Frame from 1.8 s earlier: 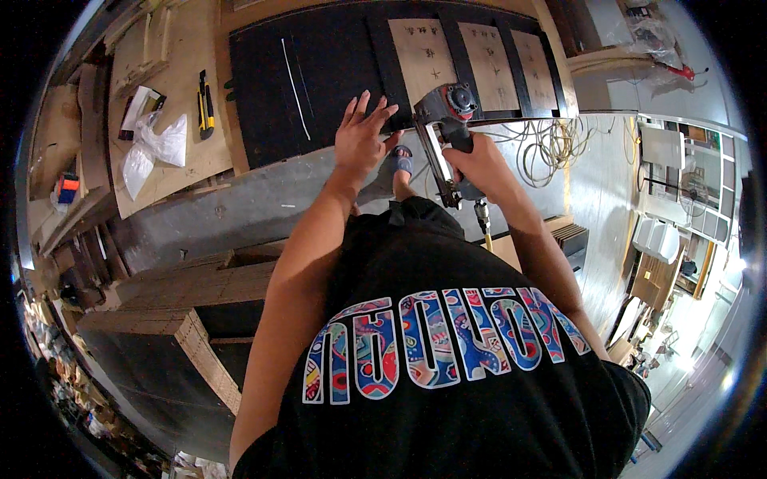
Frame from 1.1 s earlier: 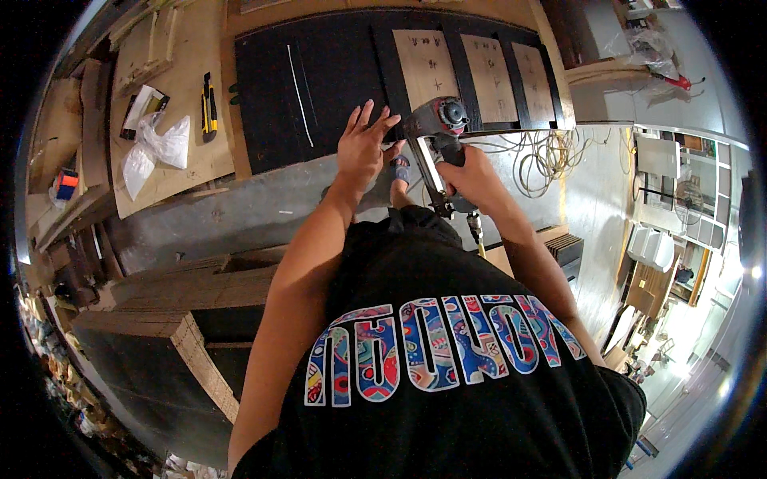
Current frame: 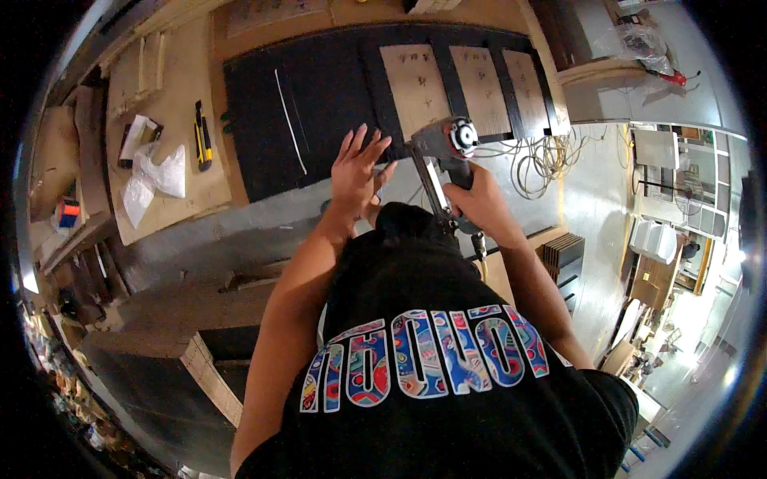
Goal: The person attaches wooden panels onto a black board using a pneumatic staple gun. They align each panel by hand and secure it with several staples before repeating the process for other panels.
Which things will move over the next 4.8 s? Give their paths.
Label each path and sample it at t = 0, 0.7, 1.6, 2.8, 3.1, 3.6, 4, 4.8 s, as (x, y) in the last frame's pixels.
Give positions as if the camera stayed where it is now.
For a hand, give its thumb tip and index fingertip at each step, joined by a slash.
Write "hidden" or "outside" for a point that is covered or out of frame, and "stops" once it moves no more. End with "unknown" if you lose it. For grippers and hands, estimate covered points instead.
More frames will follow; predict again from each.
pneumatic staple gun: (449, 162) (440, 132) (428, 134) (433, 93) (432, 91) (418, 93) (421, 91) (421, 54)
left hand: (393, 162)/(389, 137) (371, 73)/(365, 57) (377, 77)/(379, 64) (377, 80)/(371, 62) (372, 80)/(371, 62) (370, 83)/(370, 59) (371, 82)/(370, 58) (381, 85)/(370, 62)
right hand: (447, 186)/(450, 185) (437, 151)/(439, 153) (425, 157)/(428, 158) (428, 112)/(426, 114) (428, 114)/(427, 119) (417, 114)/(418, 119) (419, 111)/(422, 119) (418, 72)/(422, 80)

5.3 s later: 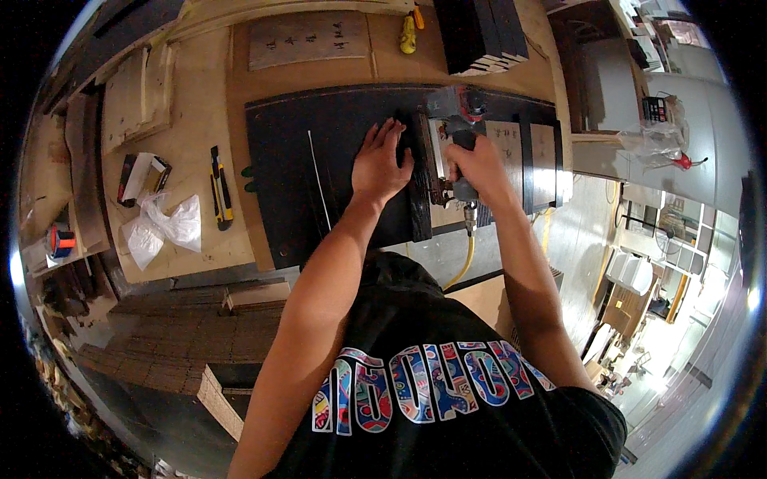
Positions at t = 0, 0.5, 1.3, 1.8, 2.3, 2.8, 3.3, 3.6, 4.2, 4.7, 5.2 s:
pneumatic staple gun: (455, 129) (444, 129) (483, 154) (524, 234) (529, 248) (515, 231) (501, 230) (494, 232) (491, 229) (483, 162) (487, 162)
light wooden panel with handwriting: (308, 38) (308, 38) (308, 38) (308, 38) (302, 56) (343, 175) (364, 176) (365, 176) (373, 177) stops
black wooden strip with pale edge: (321, 181) (321, 181) (321, 181) (321, 181) (321, 181) (321, 181) (321, 181) (321, 181) (321, 181) (317, 196) (314, 193)
left hand: (409, 148)/(402, 122) (410, 150)/(406, 125) (405, 148)/(403, 130) (336, 62)/(316, 28) (283, 89)/(306, 29) (334, 177)/(378, 179) (360, 174)/(389, 186) (360, 171)/(396, 179) (317, 163)/(271, 150) (315, 168)/(273, 155) (294, 170)/(274, 138)
right hand: (449, 149)/(451, 159) (440, 151)/(440, 157) (476, 176)/(478, 183) (505, 247)/(504, 241) (514, 260)/(513, 251) (499, 246)/(499, 243) (484, 244)/(485, 240) (480, 247)/(480, 239) (478, 244)/(478, 238) (475, 191)/(494, 152) (390, 207)/(395, 180)

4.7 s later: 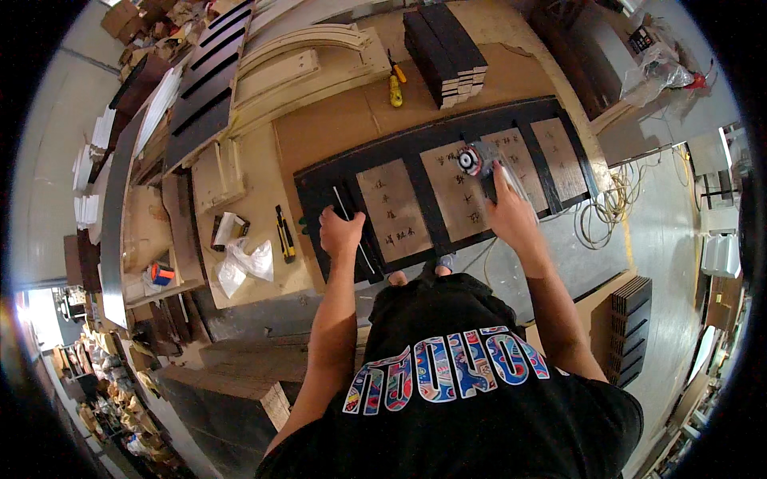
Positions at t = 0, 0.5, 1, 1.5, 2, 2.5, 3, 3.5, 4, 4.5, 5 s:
pneumatic staple gun: (489, 174) (492, 172) (492, 172) (492, 172) (492, 172) (492, 172) (493, 164) (494, 167) (478, 243) (432, 282) (414, 278)
black wooden strip with pale edge: (356, 231) (334, 221) (346, 217) (358, 218) (367, 218) (359, 221) (366, 225) stops
left hand: (360, 213)/(328, 208) (330, 211)/(316, 192) (336, 179)/(318, 159) (357, 165)/(357, 161) (366, 169)/(365, 161) (390, 273)/(373, 222) (394, 274)/(380, 239) (387, 269)/(376, 244) (391, 266)/(381, 243) stops
right hand: (495, 204)/(502, 162) (418, 233)/(422, 210) (385, 278)/(397, 262) (379, 280)/(402, 267) (386, 274)/(408, 267) (445, 245)/(467, 233) (494, 178)/(518, 149) (499, 182)/(523, 140) (472, 259)/(491, 230) (435, 298)/(445, 285) (421, 290)/(427, 289)

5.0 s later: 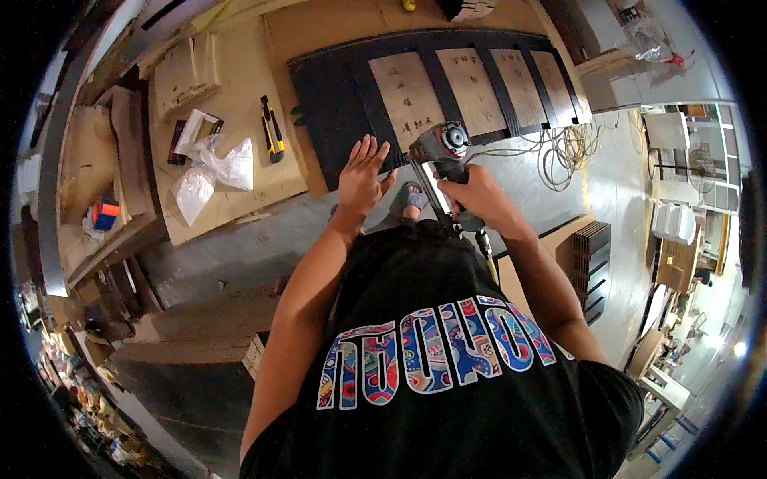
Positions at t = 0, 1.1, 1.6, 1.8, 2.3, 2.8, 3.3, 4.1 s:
pneumatic staple gun: (443, 164) (437, 163) (428, 167) (426, 167) (426, 168) (460, 143) (430, 135) (427, 139)
left hand: (395, 169)/(388, 142) (398, 171)/(391, 143) (396, 170)/(381, 134) (396, 171)/(380, 135) (398, 171)/(381, 134) (379, 157)/(369, 130) (363, 106)/(366, 89) (366, 106)/(368, 90)
right hand: (442, 185)/(444, 186) (438, 184)/(437, 180) (430, 188)/(427, 183) (429, 188)/(425, 182) (430, 188)/(435, 186) (454, 166)/(463, 170) (431, 155)/(427, 150) (427, 160)/(428, 155)

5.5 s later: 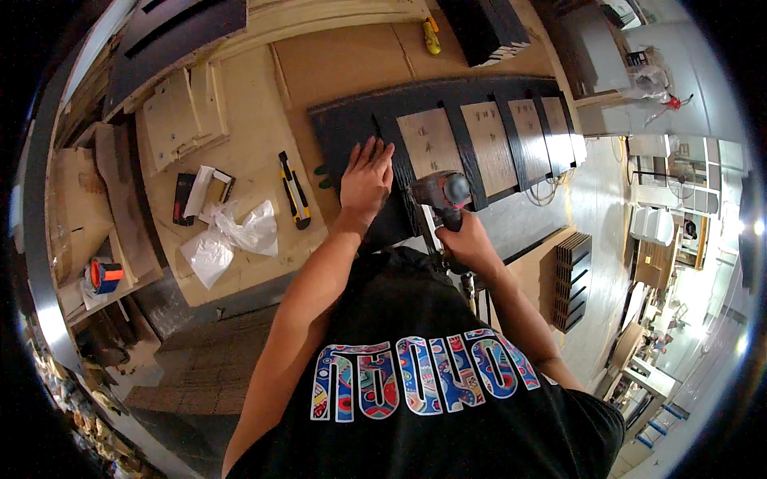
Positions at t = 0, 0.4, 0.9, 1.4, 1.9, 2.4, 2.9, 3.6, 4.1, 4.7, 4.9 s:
pneumatic staple gun: (442, 208) (443, 165) (438, 163) (438, 163) (427, 163) (423, 165) (426, 159) (424, 126) (424, 127) (414, 129) (413, 129)
left hand: (389, 163)/(390, 144) (404, 178)/(404, 165) (408, 180)/(409, 164) (409, 180)/(409, 163) (404, 181)/(400, 168) (403, 180)/(397, 172) (405, 180)/(402, 161) (406, 165)/(401, 135) (405, 164)/(400, 139) (399, 161)/(393, 137) (400, 162)/(393, 138)
right hand: (442, 229)/(445, 224) (441, 183)/(441, 184) (438, 182)/(433, 176) (439, 183)/(441, 184) (431, 185)/(431, 183) (429, 184)/(425, 178) (433, 180)/(437, 184) (427, 145)/(426, 145) (429, 149)/(431, 153) (419, 149)/(422, 154) (419, 148)/(417, 150)

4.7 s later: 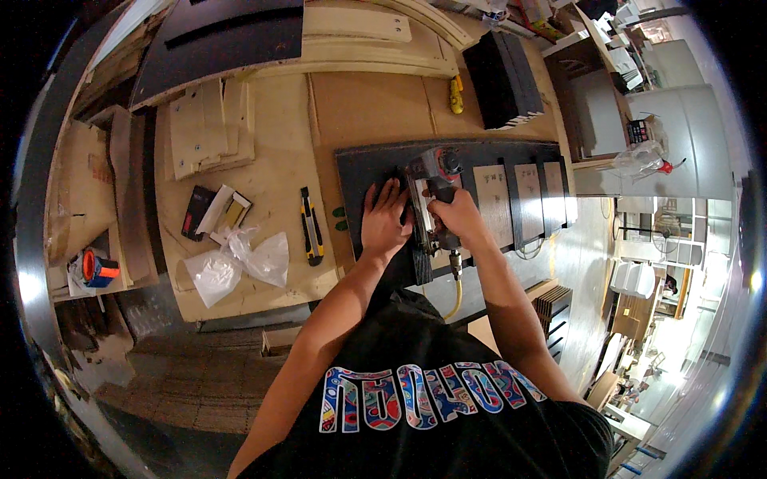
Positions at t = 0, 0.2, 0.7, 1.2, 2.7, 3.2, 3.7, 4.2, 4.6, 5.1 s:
pneumatic staple gun: (435, 188) (434, 188) (434, 187) (514, 227) (523, 99) (545, 112) stops
light wooden panel with handwriting: (442, 204) (442, 204) (442, 204) (442, 204) (442, 204) (442, 204) (438, 240) (443, 294) (437, 321) (405, 242)
left hand: (410, 211)/(407, 188) (410, 212)/(407, 189) (410, 209)/(405, 189) (403, 207)/(400, 184) (394, 265)/(379, 247) (383, 245)/(370, 225) (416, 280)/(414, 278) (422, 308)/(415, 301) (426, 344)/(418, 335) (372, 262)/(364, 247)
right hand: (432, 204)/(433, 208) (432, 203)/(429, 204) (429, 203)/(428, 205) (505, 245)/(511, 233) (513, 109)/(516, 93) (451, 183)/(445, 169) (410, 204)/(409, 176) (422, 259)/(418, 242) (444, 294)/(437, 283) (461, 201)/(461, 177)

